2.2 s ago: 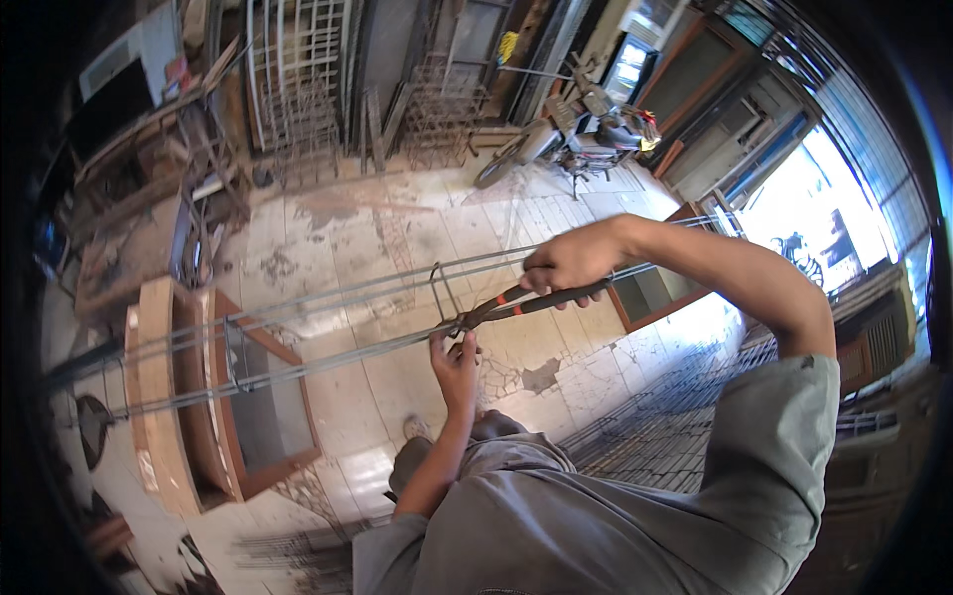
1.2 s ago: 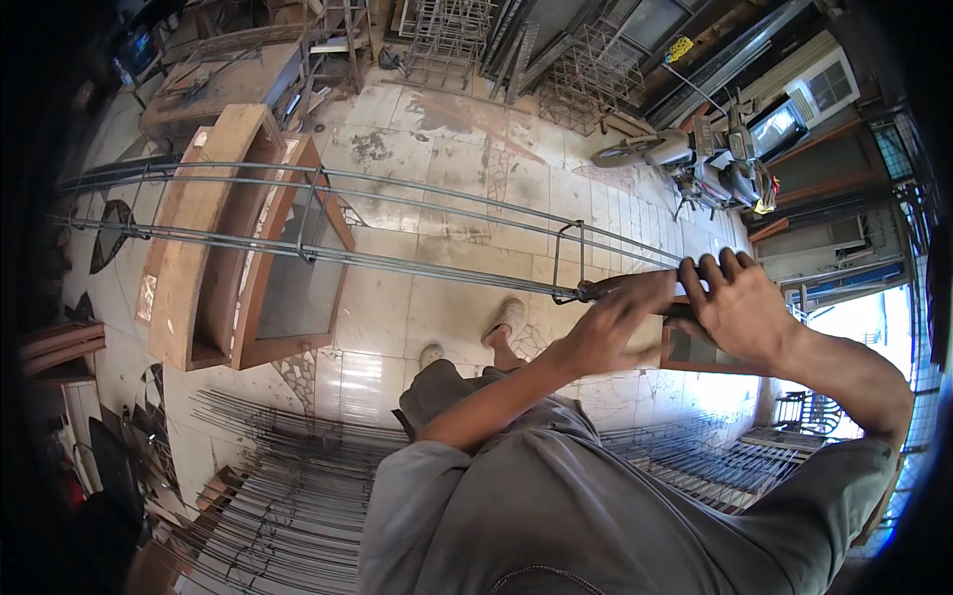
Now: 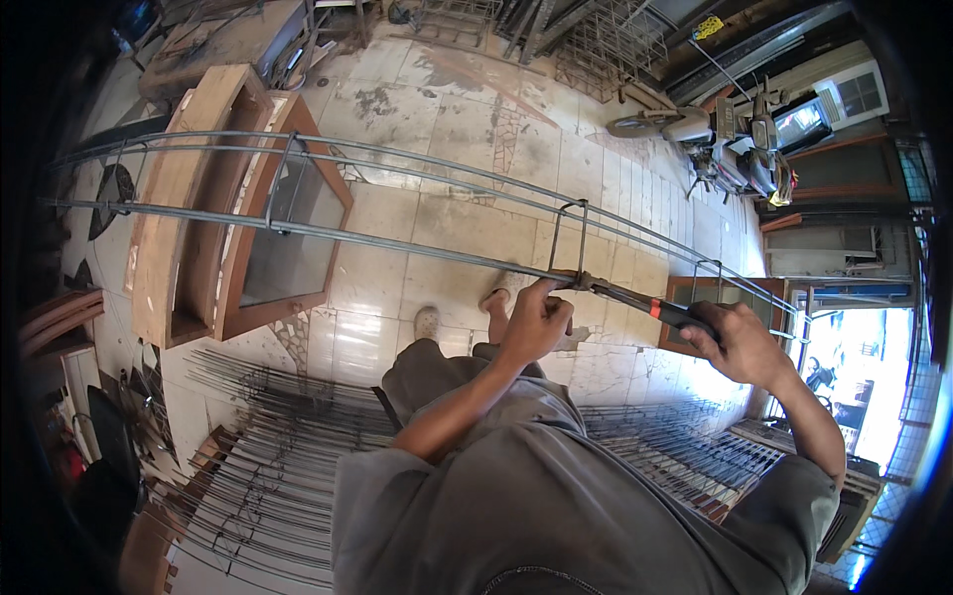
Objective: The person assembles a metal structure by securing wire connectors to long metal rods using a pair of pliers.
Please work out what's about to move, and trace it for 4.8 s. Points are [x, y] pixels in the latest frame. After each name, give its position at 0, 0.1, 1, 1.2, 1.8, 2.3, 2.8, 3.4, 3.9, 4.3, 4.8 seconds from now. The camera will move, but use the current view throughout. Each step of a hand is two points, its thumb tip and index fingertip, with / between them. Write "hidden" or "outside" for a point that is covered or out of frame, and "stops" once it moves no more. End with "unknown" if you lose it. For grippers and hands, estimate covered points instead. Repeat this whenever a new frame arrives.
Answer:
black pincer pliers with orange bands: [646, 305] [648, 305] [654, 318] [655, 320] [661, 308] [663, 324] [643, 348] [633, 353] [599, 394] [450, 404] [285, 301]
left hand: [566, 305]/[568, 282] [569, 307]/[566, 280] [674, 337]/[686, 303] [672, 362]/[699, 297] [671, 332]/[682, 288] [669, 344]/[695, 300] [639, 357]/[663, 338] [636, 390]/[627, 345] [622, 390]/[611, 370] [407, 348]/[404, 340] [272, 465]/[277, 447]
right hand: [687, 333]/[697, 326] [689, 331]/[698, 326] [695, 368]/[708, 308] [689, 369]/[708, 322] [706, 353]/[727, 297] [713, 323]/[708, 364] [707, 355]/[668, 374] [659, 410]/[652, 386] [642, 420]/[610, 415] [507, 429]/[468, 403] [311, 331]/[307, 310]

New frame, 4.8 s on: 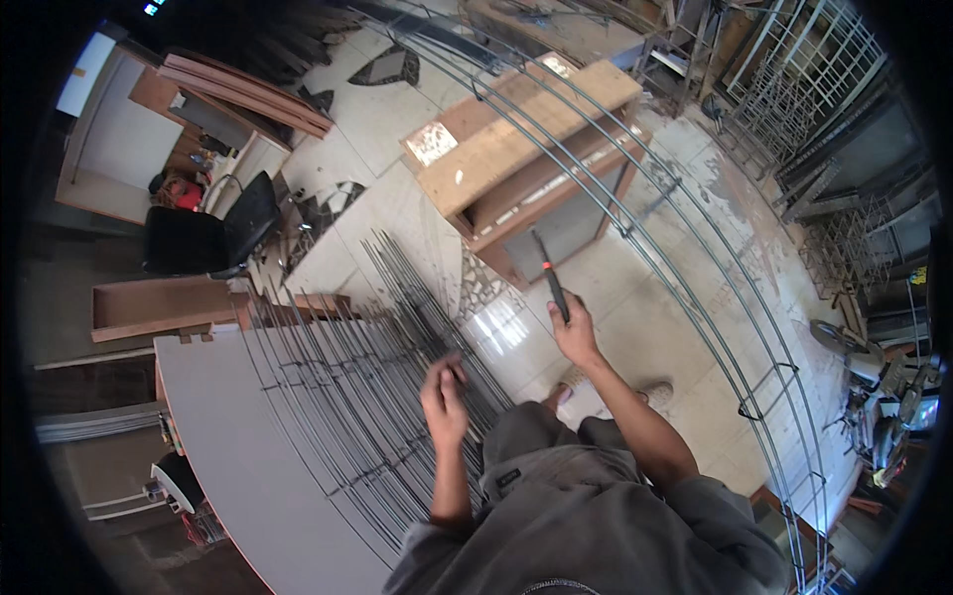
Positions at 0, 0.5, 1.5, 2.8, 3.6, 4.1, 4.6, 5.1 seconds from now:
black pincer pliers with orange bands: [549, 272] [534, 184] hidden hidden hidden hidden hidden hidden
left hand: [448, 369]/[459, 360] [492, 397]/[490, 399] [671, 471]/[686, 468] [775, 512]/[789, 498] [782, 508]/[780, 499] [785, 500]/[780, 497] [780, 505]/[778, 498] [779, 509]/[782, 502]
right hand: [551, 308]/[559, 292] [525, 210]/[537, 189] [648, 455]/[660, 447] [734, 529]/[734, 527] [758, 521]/[760, 522] [760, 514]/[759, 513] [765, 511]/[766, 510] [767, 514]/[768, 512]

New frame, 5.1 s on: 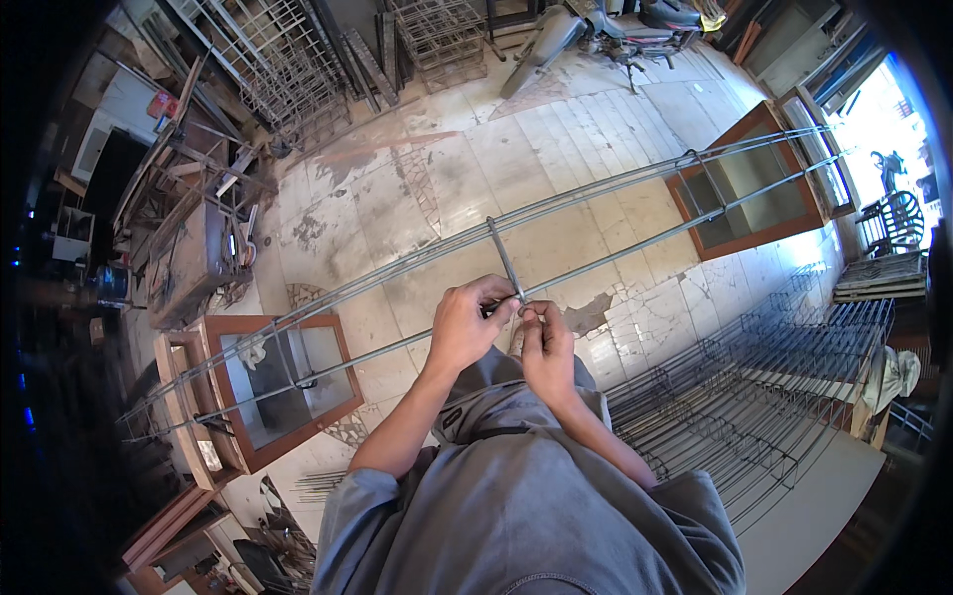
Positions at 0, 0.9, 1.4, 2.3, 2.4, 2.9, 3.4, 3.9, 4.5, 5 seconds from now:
thin piece of tie wire: [523, 303] [533, 294] [515, 274] [514, 285] [518, 285] [525, 296] [519, 301] [519, 303] [492, 308] [495, 292]
left hand: [515, 303]/[511, 293] [533, 304]/[519, 294] [534, 297]/[518, 296] [522, 313]/[521, 297] [522, 312]/[521, 295] [514, 309]/[516, 291] [517, 307]/[517, 291] [517, 308]/[507, 295] [519, 300]/[511, 298] [499, 285]/[504, 287]
right hand: [528, 316]/[526, 313] [553, 283]/[546, 292] [514, 236]/[496, 216] [517, 274]/[509, 269] [518, 268]/[507, 258] [545, 306]/[537, 295] [524, 315]/[526, 305] [540, 328]/[538, 313] [499, 283]/[513, 268] [475, 277]/[459, 259]

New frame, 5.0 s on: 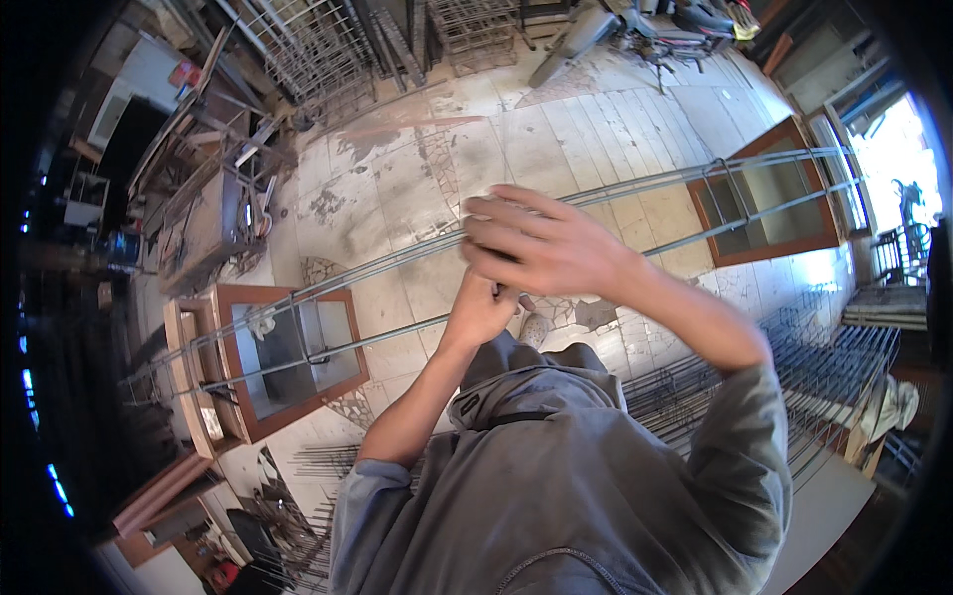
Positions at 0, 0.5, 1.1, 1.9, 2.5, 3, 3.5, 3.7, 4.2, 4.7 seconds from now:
black pincer pliers with orange bands: hidden hidden hidden hidden hidden hidden hidden [177, 433] [232, 388] [233, 393]
thin piece of tie wire: [518, 279] [522, 264] [538, 283] [550, 298] [557, 297] [572, 304] hidden hidden hidden hidden
left hand: [522, 273]/[526, 275] [524, 264]/[523, 278] [531, 261]/[522, 272] [527, 298]/[533, 291] [525, 290]/[525, 279] [517, 288]/[536, 280] [480, 371]/[486, 351] [297, 446]/[297, 443] [230, 390]/[241, 384] [226, 389]/[236, 380]
right hand: [503, 264]/[488, 244] [541, 286]/[549, 278] [545, 302]/[552, 299] [454, 323]/[492, 295] [574, 315]/[591, 287] [595, 339]/[601, 319] [552, 370]/[546, 363] [474, 386]/[479, 379] [398, 438]/[401, 425] [357, 440]/[362, 426]

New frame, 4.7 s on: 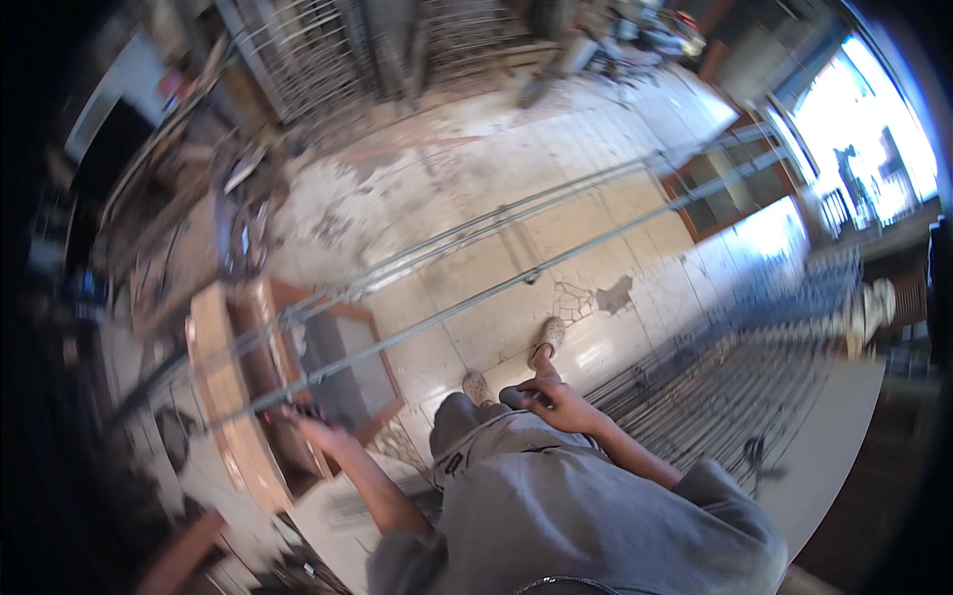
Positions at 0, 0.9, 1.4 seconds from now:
black pincer pliers with orange bands: [296, 412] [684, 286] [767, 182]
left hand: [286, 408]/[293, 398] [642, 343]/[636, 361] [686, 262]/[681, 256]
right hand: [525, 404]/[521, 390] [653, 335]/[648, 336] [782, 278]/[775, 265]

